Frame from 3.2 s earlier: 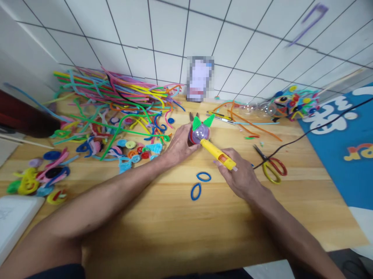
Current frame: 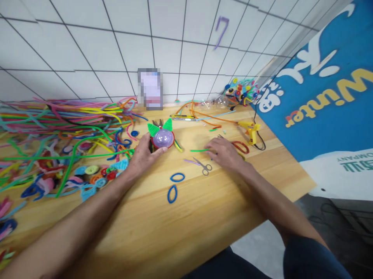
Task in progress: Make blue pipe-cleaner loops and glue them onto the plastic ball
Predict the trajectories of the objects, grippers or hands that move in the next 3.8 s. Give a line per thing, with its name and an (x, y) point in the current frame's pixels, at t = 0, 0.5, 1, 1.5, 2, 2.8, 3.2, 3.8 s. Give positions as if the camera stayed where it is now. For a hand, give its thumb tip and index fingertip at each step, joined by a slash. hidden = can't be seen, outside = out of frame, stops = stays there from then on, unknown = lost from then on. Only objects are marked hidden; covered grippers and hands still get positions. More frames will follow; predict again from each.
short green pipe-cleaner piece: (199, 150) (188, 138) (168, 136) stops
right hand: (207, 149)/(205, 149) (190, 144)/(189, 143) (168, 139)/(163, 135) (168, 141)/(163, 134) (169, 142)/(159, 132) (168, 142)/(163, 132) (169, 141)/(160, 130) (169, 141)/(158, 129)

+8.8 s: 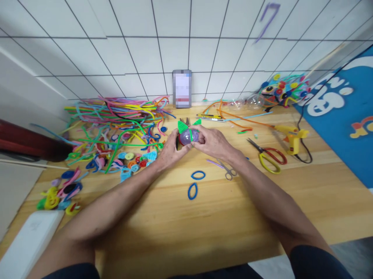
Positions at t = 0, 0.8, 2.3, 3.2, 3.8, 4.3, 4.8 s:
short green pipe-cleaner piece: (191, 136) (192, 137) (189, 163) (227, 148) stops
blue pipe-cleaner loop: (198, 175) (198, 175) (198, 175) (198, 175) (198, 175) (198, 175) (219, 162)
right hand: (195, 143)/(189, 129) (195, 143)/(188, 128) (197, 158)/(193, 157) (237, 153)/(231, 151) unknown

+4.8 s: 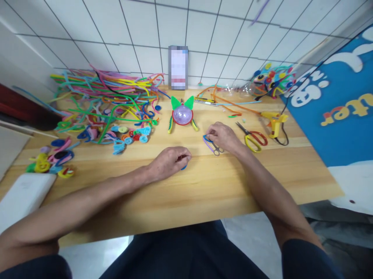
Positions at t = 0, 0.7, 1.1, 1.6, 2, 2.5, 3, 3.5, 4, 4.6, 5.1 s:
blue pipe-cleaner loop: (208, 138) (207, 131) (197, 143) (192, 141) (191, 135) (191, 112) (190, 115) (189, 115) stops
left hand: (188, 158)/(188, 162) (197, 148)/(193, 151) (197, 142)/(191, 148) (192, 140)/(186, 148) (191, 134)/(185, 142) (186, 118)/(175, 104) (185, 118)/(179, 112) (183, 115)/(177, 113) (185, 115)/(178, 111) stops
right hand: (208, 135)/(207, 135) (208, 128)/(206, 128) (197, 138)/(196, 139) (198, 138)/(201, 141) (197, 133)/(198, 136) (195, 108)/(198, 117) (193, 112)/(196, 118) (192, 114)/(195, 119) (191, 115)/(193, 119) stops

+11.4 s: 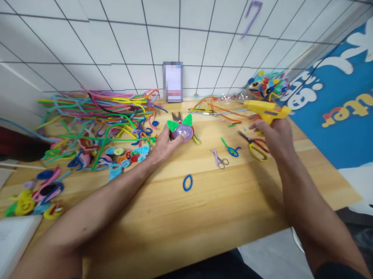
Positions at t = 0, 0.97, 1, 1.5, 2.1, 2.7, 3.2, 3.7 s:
yellow hot glue gun: (267, 111) (232, 126) (231, 127) (216, 133) stops

